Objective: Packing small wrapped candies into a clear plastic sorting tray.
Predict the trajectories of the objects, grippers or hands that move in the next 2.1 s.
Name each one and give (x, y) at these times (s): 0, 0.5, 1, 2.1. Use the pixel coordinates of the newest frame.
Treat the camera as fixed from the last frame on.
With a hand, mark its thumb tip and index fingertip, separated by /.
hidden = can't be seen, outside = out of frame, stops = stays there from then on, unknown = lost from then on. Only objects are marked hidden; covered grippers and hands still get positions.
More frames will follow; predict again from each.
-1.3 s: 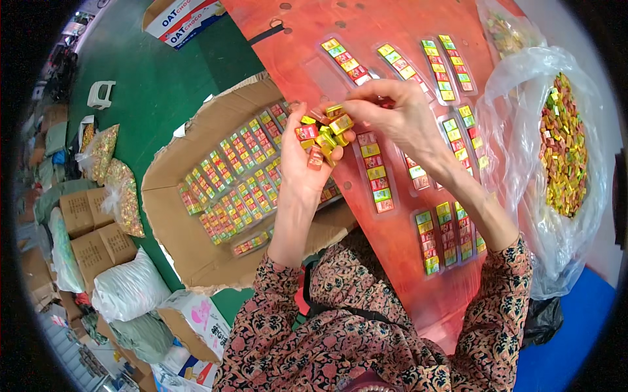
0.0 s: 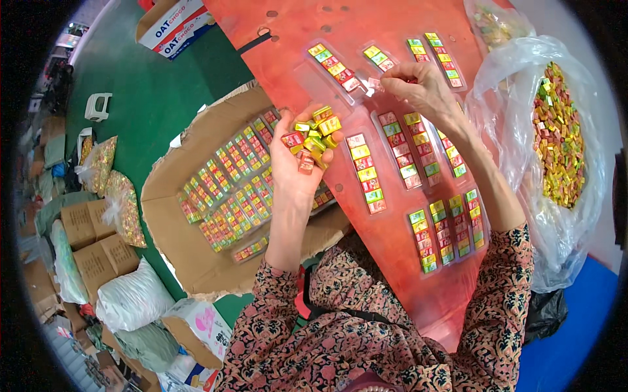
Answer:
small pink wrapped candy: (374, 84) (316, 110) hidden hidden
right hand: (388, 82)/(387, 84) (331, 106)/(330, 105) (435, 70)/(433, 101) (536, 95)/(536, 96)

